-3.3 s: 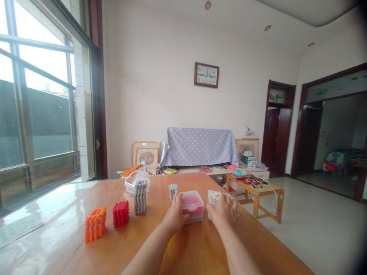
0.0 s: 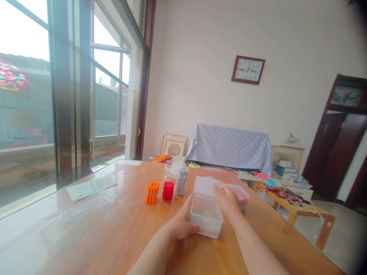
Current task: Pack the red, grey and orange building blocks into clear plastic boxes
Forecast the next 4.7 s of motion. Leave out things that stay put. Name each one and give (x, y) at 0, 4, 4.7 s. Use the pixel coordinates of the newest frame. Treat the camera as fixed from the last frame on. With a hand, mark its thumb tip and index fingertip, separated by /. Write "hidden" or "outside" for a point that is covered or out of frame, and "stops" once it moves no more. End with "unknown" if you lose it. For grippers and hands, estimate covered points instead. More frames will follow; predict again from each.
clear box with labelled hinged lid: (206, 213) (217, 215) (217, 215)
tall stack of grey blocks: (182, 182) (182, 184) (178, 199)
stack of red blocks: (168, 191) hidden (160, 196)
right hand: (216, 187)/(217, 188) (187, 182)/(181, 188) (183, 198)/(175, 203)

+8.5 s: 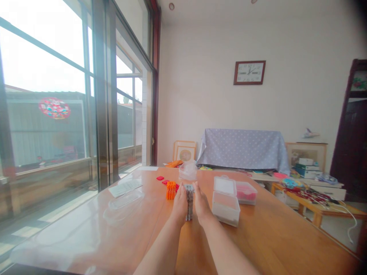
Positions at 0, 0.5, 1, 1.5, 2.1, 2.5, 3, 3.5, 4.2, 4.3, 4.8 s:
clear box with labelled hinged lid: (226, 205) (224, 203) (215, 205) (207, 209) stops
small bunch of grey blocks: hidden hidden hidden hidden hidden hidden hidden hidden (188, 184) (190, 182) (201, 203)
left hand: (183, 187)/(183, 183) (175, 194)/(177, 192) (175, 196)/(179, 199) (174, 196)/(179, 199) (170, 195)/(177, 196) (170, 192)/(177, 193) (175, 178)/(178, 179) (171, 181)/(178, 185) (174, 180)/(184, 187) (172, 181)/(182, 187) (170, 181)/(179, 187)

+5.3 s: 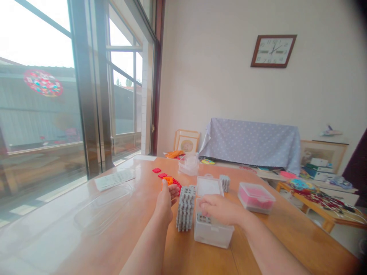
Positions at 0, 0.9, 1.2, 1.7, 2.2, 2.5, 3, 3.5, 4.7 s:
right hand: (204, 208)/(202, 213) (203, 204)/(206, 216) (202, 205)/(207, 217) (205, 210)/(207, 219) (206, 211)/(206, 219) (211, 216)/(209, 220) (207, 221)/(207, 222) (207, 198)/(206, 203) (203, 197)/(199, 186)

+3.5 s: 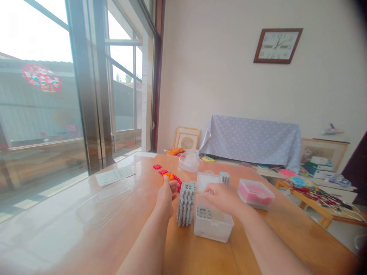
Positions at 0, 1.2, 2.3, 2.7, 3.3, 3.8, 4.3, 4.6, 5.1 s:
small bunch of grey blocks: hidden (200, 188) (203, 212) (203, 213) (203, 213) hidden hidden hidden hidden
small bunch of grey blocks: hidden hidden hidden (192, 188) (203, 191) (204, 211) stops
right hand: (207, 194)/(207, 199) (203, 193)/(199, 182) (207, 208)/(206, 215) (194, 196)/(191, 182) (208, 198)/(204, 185) (211, 214)/(207, 205) (207, 208)/(206, 215) (203, 204)/(198, 209) (210, 199)/(207, 199)

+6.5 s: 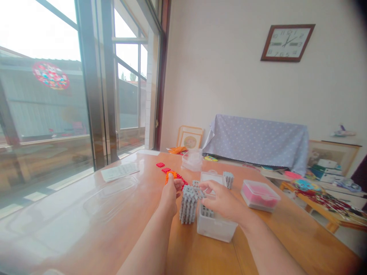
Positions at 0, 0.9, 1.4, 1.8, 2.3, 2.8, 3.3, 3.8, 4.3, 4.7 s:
small bunch of grey blocks: (202, 193) (206, 210) (205, 209) (208, 210) (208, 210) (208, 210) hidden hidden hidden hidden
small bunch of grey blocks: hidden hidden hidden hidden hidden hidden hidden (196, 187) (208, 207) (206, 209)
right hand: (205, 202)/(199, 188) (216, 216)/(215, 212) (216, 216)/(212, 212) (215, 202)/(213, 200) (217, 203)/(216, 206) (219, 198)/(218, 202) (201, 200)/(197, 185) (202, 196)/(198, 184) (219, 212)/(213, 204) (215, 212)/(212, 207)

